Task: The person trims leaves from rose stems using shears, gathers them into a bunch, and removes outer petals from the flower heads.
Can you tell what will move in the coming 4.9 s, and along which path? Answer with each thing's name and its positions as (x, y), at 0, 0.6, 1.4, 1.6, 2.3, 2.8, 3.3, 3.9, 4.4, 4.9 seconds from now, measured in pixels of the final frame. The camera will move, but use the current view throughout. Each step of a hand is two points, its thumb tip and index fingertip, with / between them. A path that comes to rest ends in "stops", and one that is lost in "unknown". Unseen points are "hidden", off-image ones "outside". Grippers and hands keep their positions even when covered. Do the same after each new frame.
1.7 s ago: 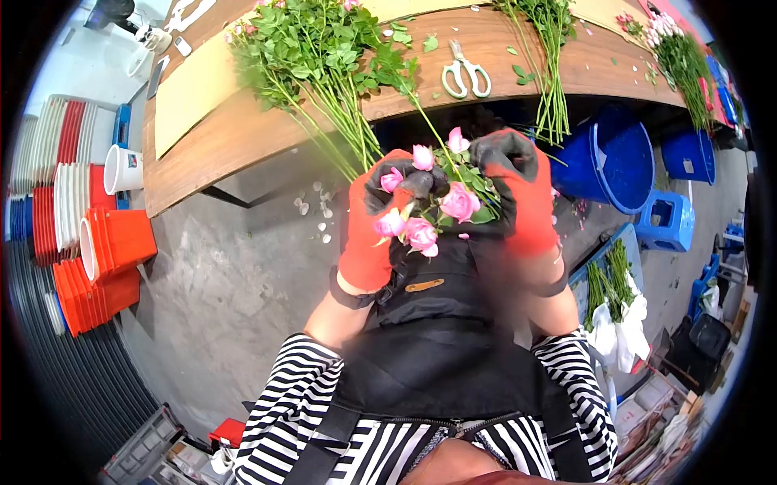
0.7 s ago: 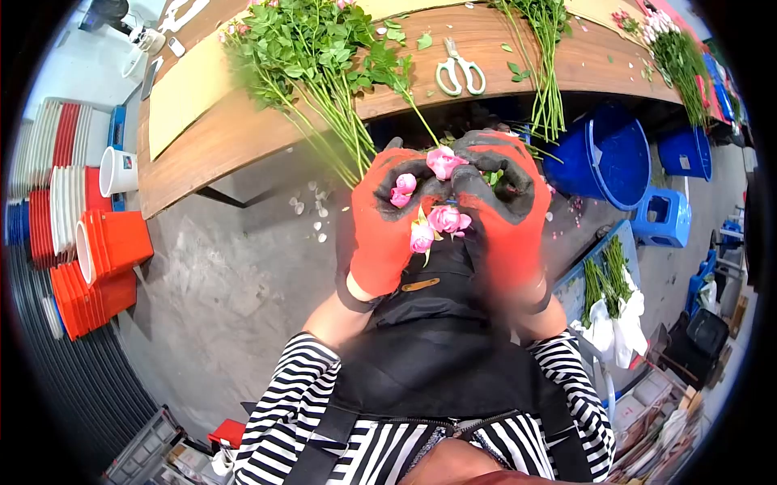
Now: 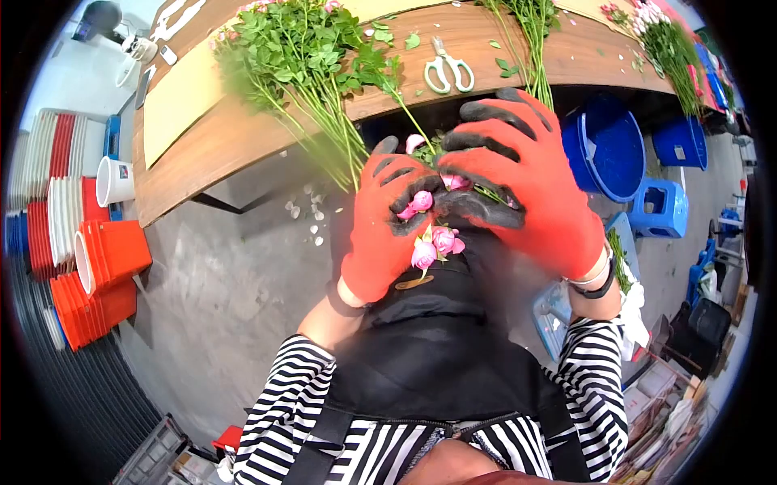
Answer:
pink spray rose stem: (435, 212) (429, 204) (421, 194) (406, 187) (414, 197) (398, 186) (401, 169) (406, 184) (416, 195) (420, 206)
left hand: (438, 210)/(434, 183) (421, 210)/(423, 178) (418, 187)/(418, 170) (406, 175)/(409, 158) (413, 190)/(413, 167) (391, 170)/(390, 148) (403, 177)/(393, 144) (410, 198)/(403, 157) (425, 199)/(415, 161) (430, 210)/(426, 178)
right hand: (469, 201)/(451, 163) (483, 168)/(467, 125) (451, 149)/(447, 138) (456, 161)/(462, 143) (446, 168)/(444, 143) (441, 150)/(438, 121) (430, 178)/(430, 141) (431, 191)/(446, 143) (445, 167)/(444, 140) (445, 189)/(441, 156)

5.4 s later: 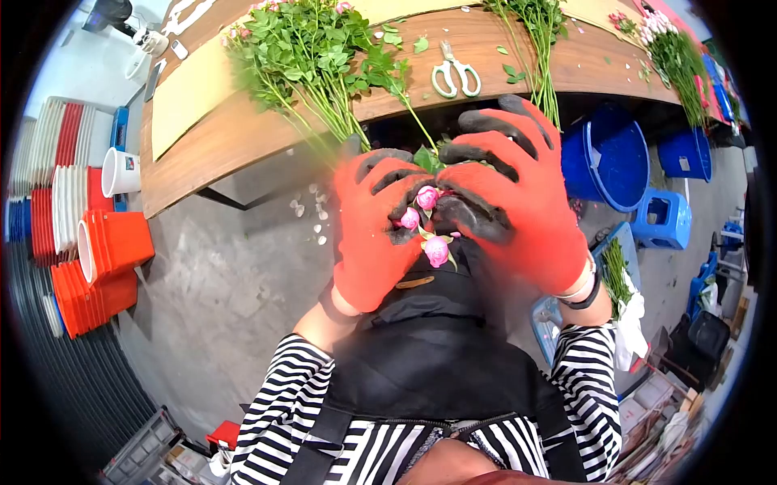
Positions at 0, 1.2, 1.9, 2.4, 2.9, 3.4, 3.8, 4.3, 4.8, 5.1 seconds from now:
pink spray rose stem: (427, 218) (417, 201) (405, 201) (396, 201) (402, 188) (339, 184) (364, 119) (547, 47) hidden hidden
rose stem with two large pink blooms: (393, 82) (393, 82) (393, 82) (393, 82) (393, 82) (393, 82) (393, 82) (393, 82) (403, 68) (423, 77)
left hand: (428, 219)/(433, 183) (414, 205)/(411, 170) (418, 221)/(433, 192) (404, 206)/(405, 170) (408, 198)/(405, 162) (333, 177)/(326, 141) (250, 98)/(258, 72) (333, 143)/(340, 130) (347, 162)/(355, 147) (354, 157)/(361, 146)
right hand: (465, 207)/(454, 173) (456, 173)/(465, 134) (473, 164)/(453, 136) (421, 203)/(429, 158) (432, 166)/(425, 144) (439, 183)/(438, 130) (504, 208)/(502, 179) (544, 98)/(560, 84) (426, 129)/(422, 125) (463, 152)/(466, 138)

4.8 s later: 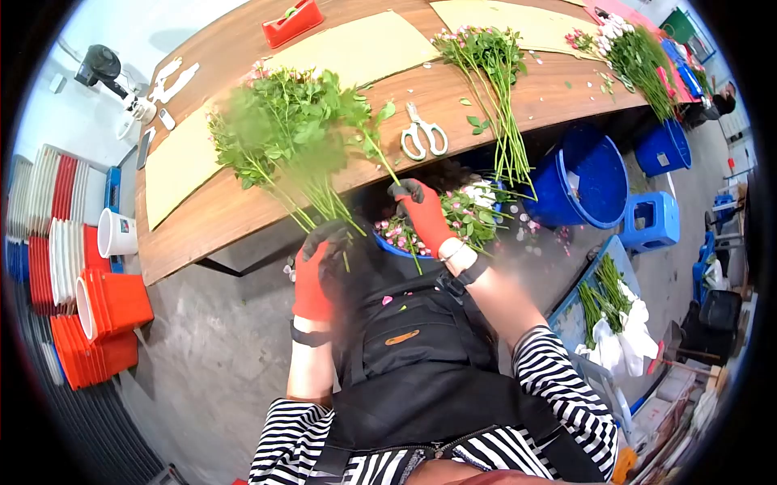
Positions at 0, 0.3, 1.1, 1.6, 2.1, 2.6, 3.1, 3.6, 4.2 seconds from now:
rose stem with two large pink blooms: (371, 141) (390, 147) (355, 222) (329, 215) (285, 198) (403, 252) (410, 264) (406, 263) (408, 272)
left hand: (328, 239)/(334, 224) (334, 234)/(340, 222) (299, 212)/(294, 195) (305, 221)/(288, 198) (295, 219)/(264, 212) (393, 268)/(388, 244) (388, 271)/(380, 234) (393, 265)/(380, 241) (390, 256)/(398, 236)
right hand: (397, 198)/(394, 194) (434, 214)/(436, 199) (450, 282)/(444, 262) (335, 266)/(334, 230) (415, 250)/(413, 219) (434, 243)/(410, 197) (398, 274)/(388, 220) (402, 268)/(407, 225) (426, 241)/(431, 208)

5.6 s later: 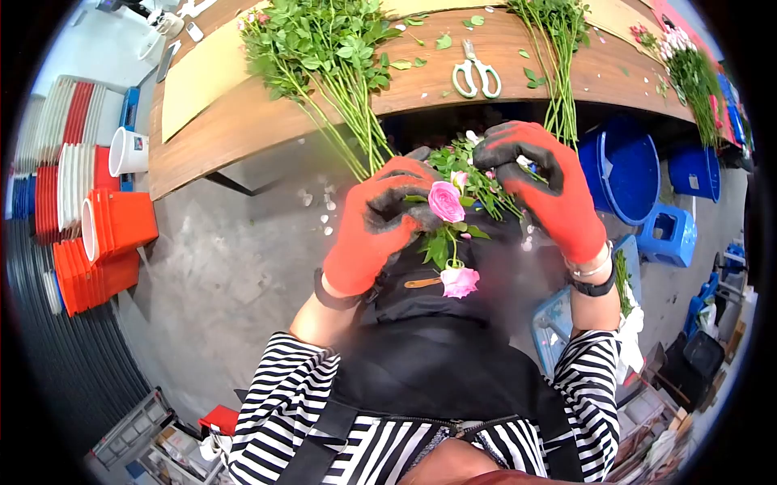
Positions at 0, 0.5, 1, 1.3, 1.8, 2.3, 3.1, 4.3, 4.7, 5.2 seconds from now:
rose stem with two large pink blooms: (452, 233) (450, 236) (400, 200) (417, 154) (407, 127) (366, 125) (345, 155) (352, 130) (367, 122) (396, 159)
pale-handled shears: (475, 72) (475, 72) (475, 72) (475, 72) (475, 72) (473, 71) (421, 200) (464, 64) (454, 74) (457, 73)
left hand: (431, 221)/(437, 197) (421, 218)/(437, 185) (385, 169)/(399, 139) (410, 191)/(401, 139) (388, 164)/(386, 135) (377, 158)/(386, 133) (362, 156)/(369, 117) (361, 152)/(361, 137) (363, 145)/(352, 133) (404, 167)/(399, 125)
right hand: (505, 184)/(491, 147) (476, 200)/(462, 154) (437, 213)/(431, 182) (445, 173)/(446, 155) (441, 142)/(440, 118) (473, 86)/(491, 78) (443, 244)/(437, 184) (463, 74)/(488, 63) (470, 68)/(476, 58) (422, 148)/(413, 103)

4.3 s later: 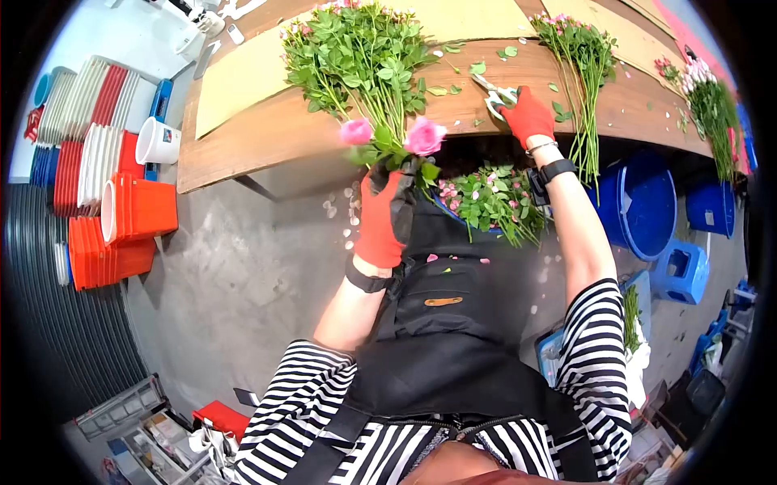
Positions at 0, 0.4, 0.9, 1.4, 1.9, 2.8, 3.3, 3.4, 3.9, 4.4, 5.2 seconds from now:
rose stem with two large pink blooms: (391, 152) (405, 146) (435, 185) (448, 195) (449, 197) (473, 250) (434, 203) (434, 202) (420, 197) (318, 122) (586, 93)
left hand: (397, 174)/(398, 159) (400, 167)/(390, 155) (441, 193)/(440, 154) (449, 204)/(444, 171) (444, 205)/(444, 177) (468, 242)/(482, 220) (442, 202)/(451, 189) (441, 202)/(450, 191) (426, 195)/(438, 176) (221, 90)/(232, 66) (410, 154)/(383, 127)
right hand: (495, 105)/(520, 96) (503, 100)/(508, 91) (460, 178)/(456, 136) (460, 201)/(479, 165) (471, 205)/(483, 161) (510, 227)/(506, 180) (477, 207)/(480, 171) (465, 211)/(470, 177) (491, 177)/(492, 152) (462, 216)/(457, 179) (564, 148)/(586, 131)

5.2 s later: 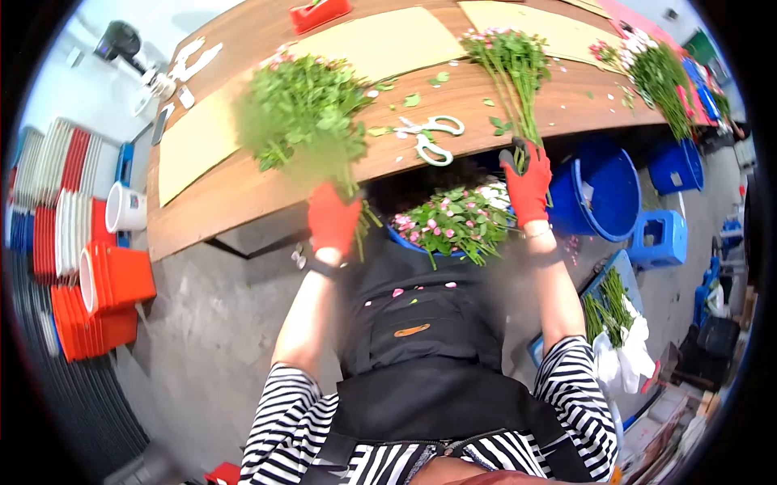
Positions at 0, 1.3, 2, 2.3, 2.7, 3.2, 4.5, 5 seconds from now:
leafy rose stem with several pink buds: (322, 143) (343, 181) (354, 201) (328, 197) (287, 190) (298, 183) (404, 269) (412, 263)
left hand: (357, 199)/(328, 177) (308, 176)/(318, 164) (316, 202)/(316, 187) (308, 206)/(301, 189) (258, 195)/(251, 181) (300, 217)/(292, 194) (406, 259)/(398, 226) (406, 255)/(398, 225)
right hand: (503, 162)/(522, 140) (443, 254)/(438, 224) (440, 211)/(434, 193) (448, 226)/(445, 196) (396, 243)/(393, 215) (421, 186)/(420, 164) (412, 269)/(398, 211) (416, 245)/(425, 208)

